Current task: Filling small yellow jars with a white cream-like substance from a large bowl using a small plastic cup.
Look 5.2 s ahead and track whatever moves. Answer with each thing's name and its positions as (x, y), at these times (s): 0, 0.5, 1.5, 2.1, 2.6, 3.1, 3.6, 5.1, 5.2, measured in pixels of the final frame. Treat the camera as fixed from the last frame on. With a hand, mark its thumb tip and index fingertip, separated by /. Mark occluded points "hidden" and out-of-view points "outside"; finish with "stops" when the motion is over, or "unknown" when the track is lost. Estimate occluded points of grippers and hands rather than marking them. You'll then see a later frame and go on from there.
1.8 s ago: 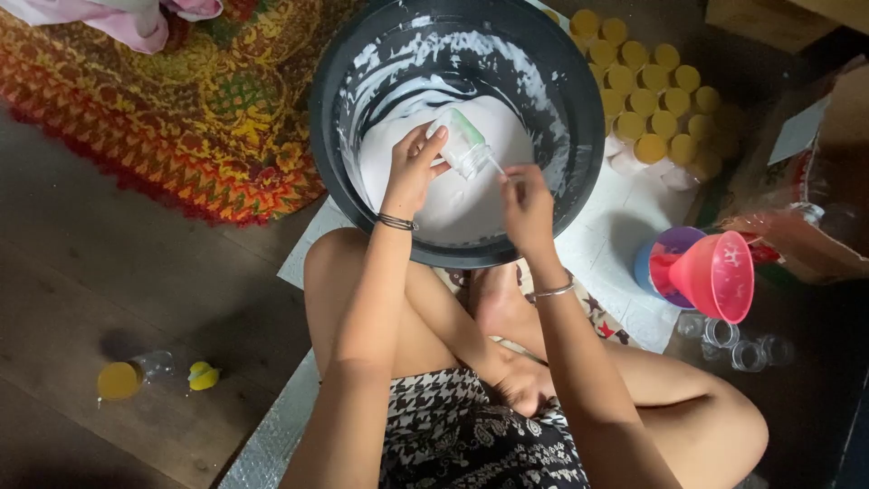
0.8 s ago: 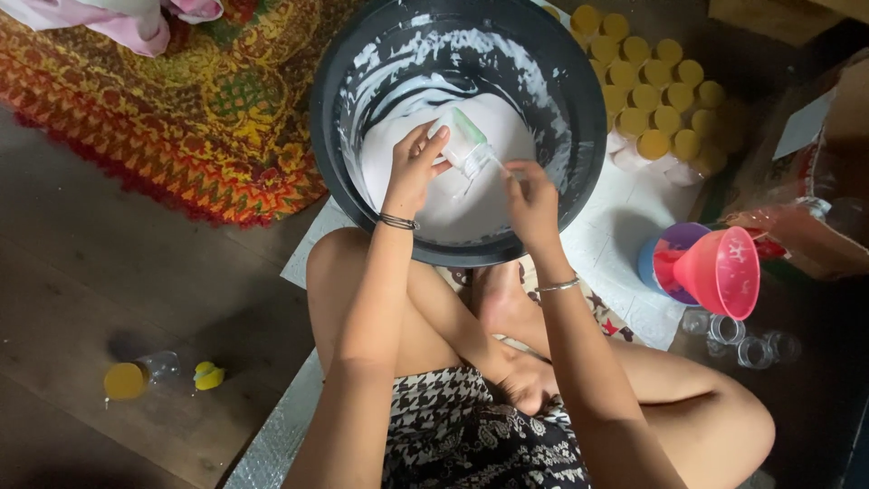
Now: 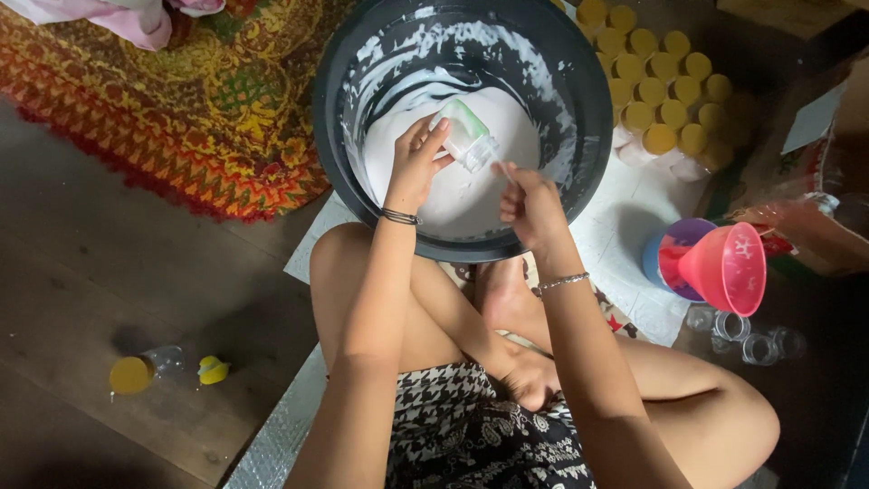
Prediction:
small green spatula with clear handle: (490, 151) (487, 167) (491, 158) (485, 155) (486, 169) (488, 158) (486, 167) (483, 157) (483, 157)
right hand: (510, 164)/(494, 172) (500, 179)/(499, 178) (508, 178)/(513, 178) (504, 177)/(489, 186) (502, 184)/(501, 185) (512, 178)/(503, 190) (511, 186)/(510, 186) (503, 174)/(488, 186) (504, 175)/(492, 179)

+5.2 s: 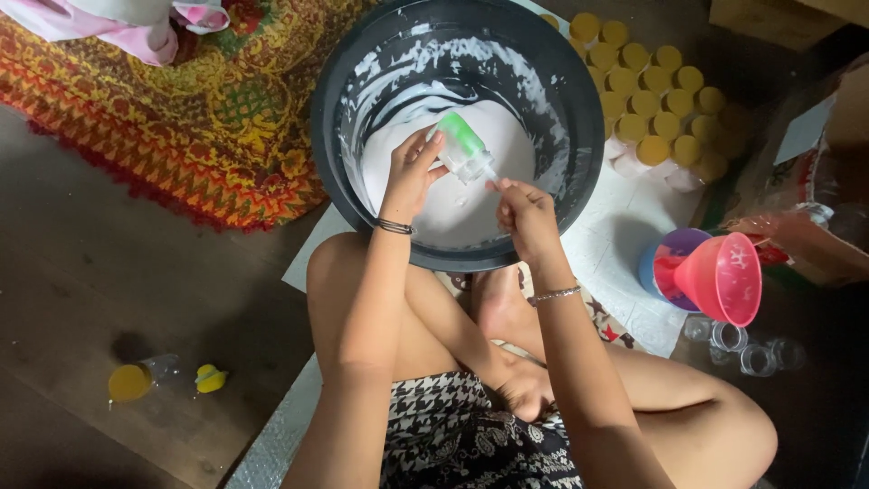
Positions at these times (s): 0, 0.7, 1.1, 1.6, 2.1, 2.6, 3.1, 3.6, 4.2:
small green spatula with clear handle: (482, 164) (470, 179) (489, 167) (481, 179) (483, 167) (482, 175) (470, 173) (490, 163) (479, 167)
right hand: (503, 182)/(491, 186) (490, 193)/(483, 197) (508, 180)/(491, 185) (499, 190)/(496, 192) (503, 184)/(486, 200) (496, 193)/(499, 191) (490, 195)/(474, 199) (506, 187)/(504, 182) (499, 187)/(477, 195)

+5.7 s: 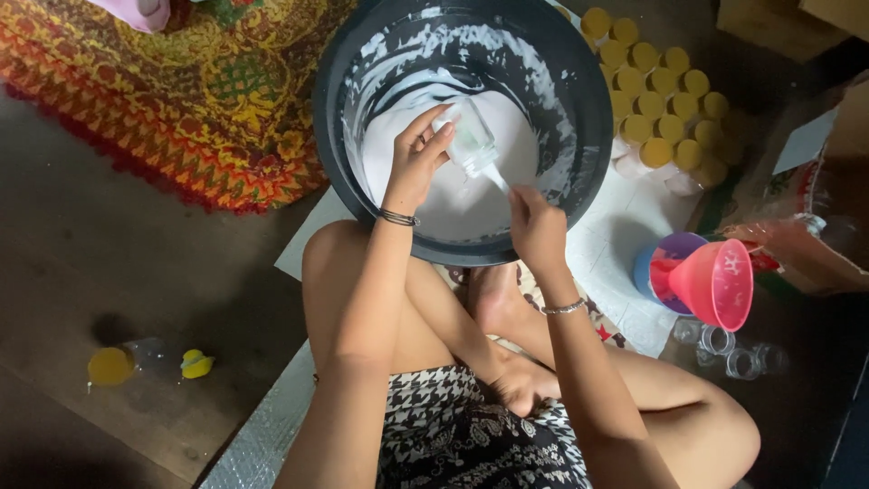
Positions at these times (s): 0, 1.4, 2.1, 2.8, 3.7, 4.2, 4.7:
right hand: (513, 195)/(514, 192) (505, 184)/(485, 190) (502, 188)/(488, 198) (520, 176)/(514, 173) (510, 183)/(490, 190) (510, 188)/(507, 189) (510, 188)/(490, 198)

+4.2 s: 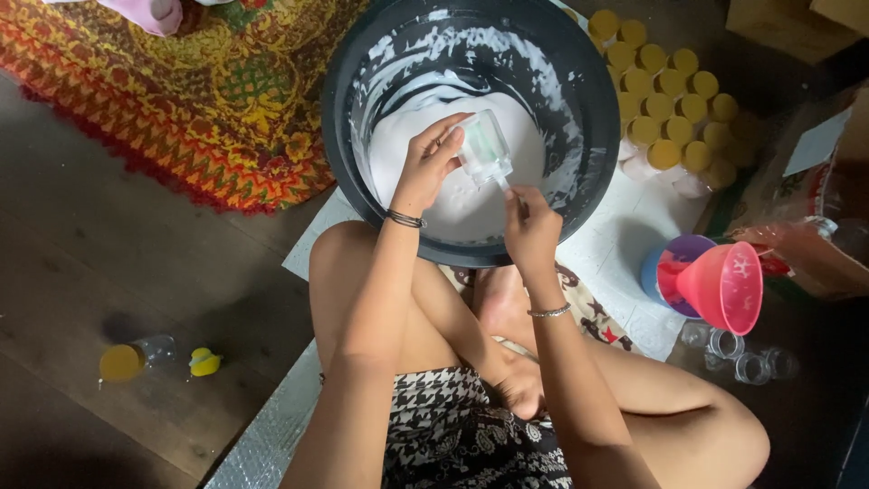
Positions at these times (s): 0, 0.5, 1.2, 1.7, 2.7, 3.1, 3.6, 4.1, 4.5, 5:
right hand: (515, 191)/(512, 192) (516, 191)/(495, 201) (508, 191)/(503, 188) (515, 196)/(498, 201) (512, 204)/(494, 207) (520, 194)/(518, 189) (509, 204)/(498, 206) (526, 194)/(520, 187) (514, 204)/(508, 201) (512, 186)/(493, 191)

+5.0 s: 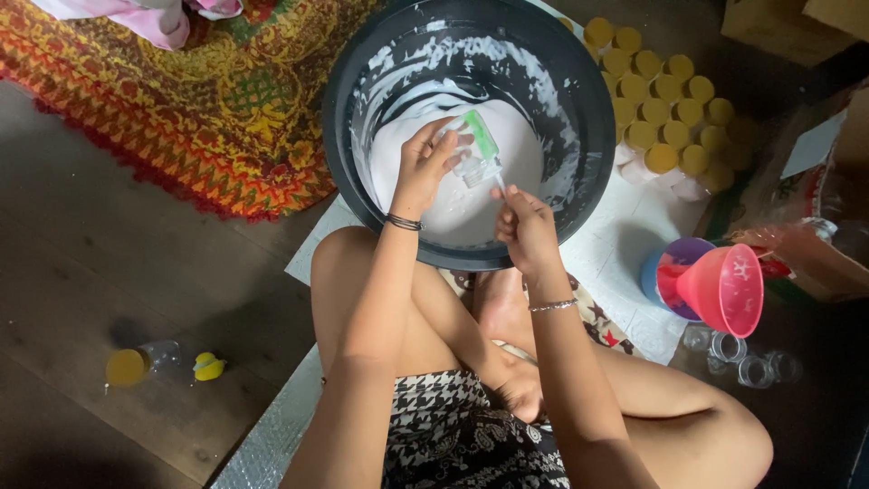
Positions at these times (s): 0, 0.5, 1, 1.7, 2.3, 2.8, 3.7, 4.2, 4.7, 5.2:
small green spatula with clear handle: (494, 164) (484, 184) (498, 171) (481, 185) (504, 173) (491, 175) (494, 180) (504, 171) (497, 180) (499, 173)
left hand: (455, 130)/(457, 118) (446, 127)/(457, 118) (449, 129)/(459, 122) (450, 131)/(462, 121) (467, 147)/(464, 127) (456, 141)/(455, 120) stops
right hand: (511, 188)/(492, 193) (497, 195)/(489, 200) (511, 186)/(495, 195) (497, 200)/(488, 201) (516, 189)/(509, 186) (512, 205)/(498, 203) (518, 198)/(514, 197) (525, 198)/(508, 203) (519, 202)/(512, 199) (526, 192)/(510, 206)

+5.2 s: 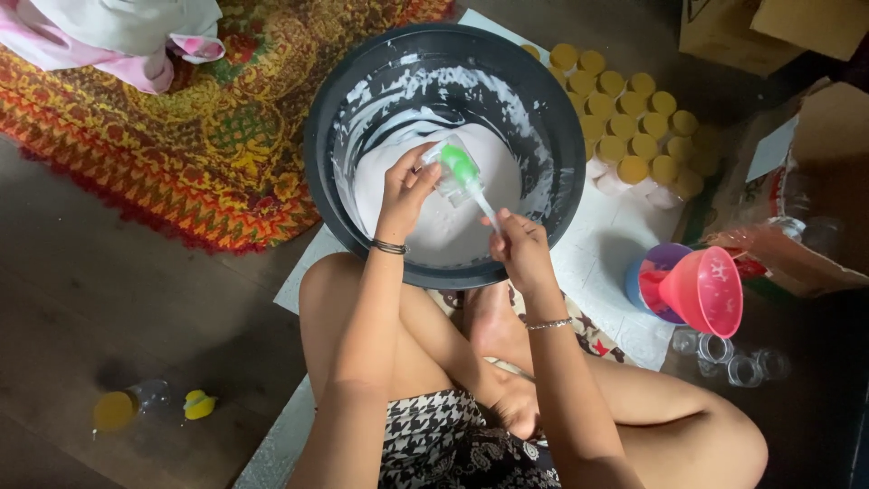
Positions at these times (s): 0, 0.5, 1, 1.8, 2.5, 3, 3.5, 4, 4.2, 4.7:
right hand: (504, 210)/(489, 223) (489, 211)/(488, 211) (495, 207)/(478, 217) (503, 202)/(497, 198) (487, 214)/(467, 218) (493, 209)/(488, 204) (493, 210)/(484, 213) (496, 214)/(488, 207) (499, 213)/(497, 210) (492, 218)/(491, 202)

